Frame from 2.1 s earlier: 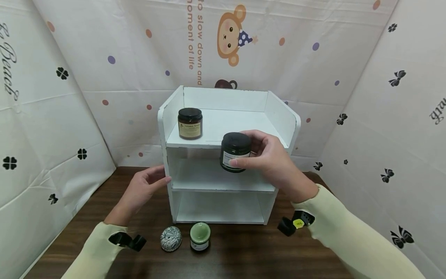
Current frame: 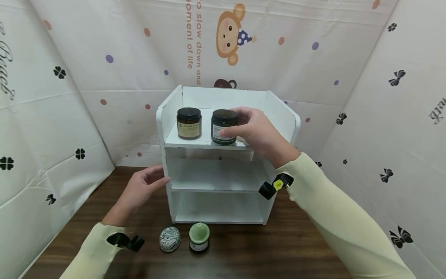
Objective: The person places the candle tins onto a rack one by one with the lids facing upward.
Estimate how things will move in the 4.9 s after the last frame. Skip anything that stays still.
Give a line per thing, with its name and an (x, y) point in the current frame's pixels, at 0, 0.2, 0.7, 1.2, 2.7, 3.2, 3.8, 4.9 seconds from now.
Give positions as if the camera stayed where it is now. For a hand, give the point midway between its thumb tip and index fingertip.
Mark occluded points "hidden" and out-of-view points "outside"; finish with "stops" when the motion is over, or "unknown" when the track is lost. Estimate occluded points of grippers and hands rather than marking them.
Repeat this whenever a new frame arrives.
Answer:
right hand: (221, 124) (221, 123) (220, 123) (217, 122) (221, 118) (230, 119) (240, 135) (228, 195)

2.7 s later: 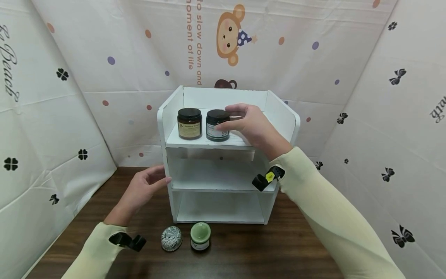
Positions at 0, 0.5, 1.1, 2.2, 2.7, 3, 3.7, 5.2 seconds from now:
right hand: (221, 118) (231, 118) (240, 135) (228, 195) (222, 209) (219, 217) (216, 226) (198, 236)

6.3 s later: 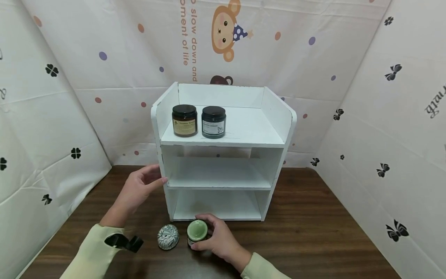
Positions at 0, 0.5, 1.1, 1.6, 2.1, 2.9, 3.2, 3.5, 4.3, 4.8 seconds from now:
green candle jar with black lid: (197, 235) (197, 235) (197, 235) (198, 234) (198, 231) (197, 228) (198, 227) (199, 225) stops
right hand: (193, 234) (193, 236) (193, 236) (193, 235) (193, 233) (193, 229) (194, 228) (195, 226) (196, 222) (197, 223)

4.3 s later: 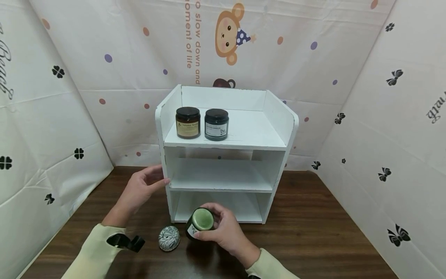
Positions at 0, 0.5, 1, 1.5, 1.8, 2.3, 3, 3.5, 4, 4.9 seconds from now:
green candle jar with black lid: (200, 224) (200, 223) (201, 220) (200, 220) (200, 220) (199, 220) (201, 216) stops
right hand: (197, 224) (198, 224) (198, 218) (199, 219) (199, 219) (199, 218) (200, 215) stops

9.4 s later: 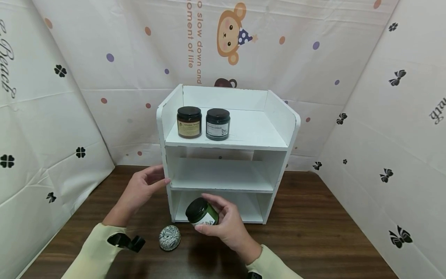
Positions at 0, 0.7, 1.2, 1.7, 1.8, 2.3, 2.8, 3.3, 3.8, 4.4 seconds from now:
green candle jar with black lid: (202, 214) (201, 214) (200, 216) (200, 216) (200, 217) (202, 215) (205, 212) (208, 207) (216, 197) (226, 181)
right hand: (199, 212) (197, 217) (197, 217) (198, 217) (198, 217) (200, 215) (203, 212) (207, 207) (215, 197) (226, 180)

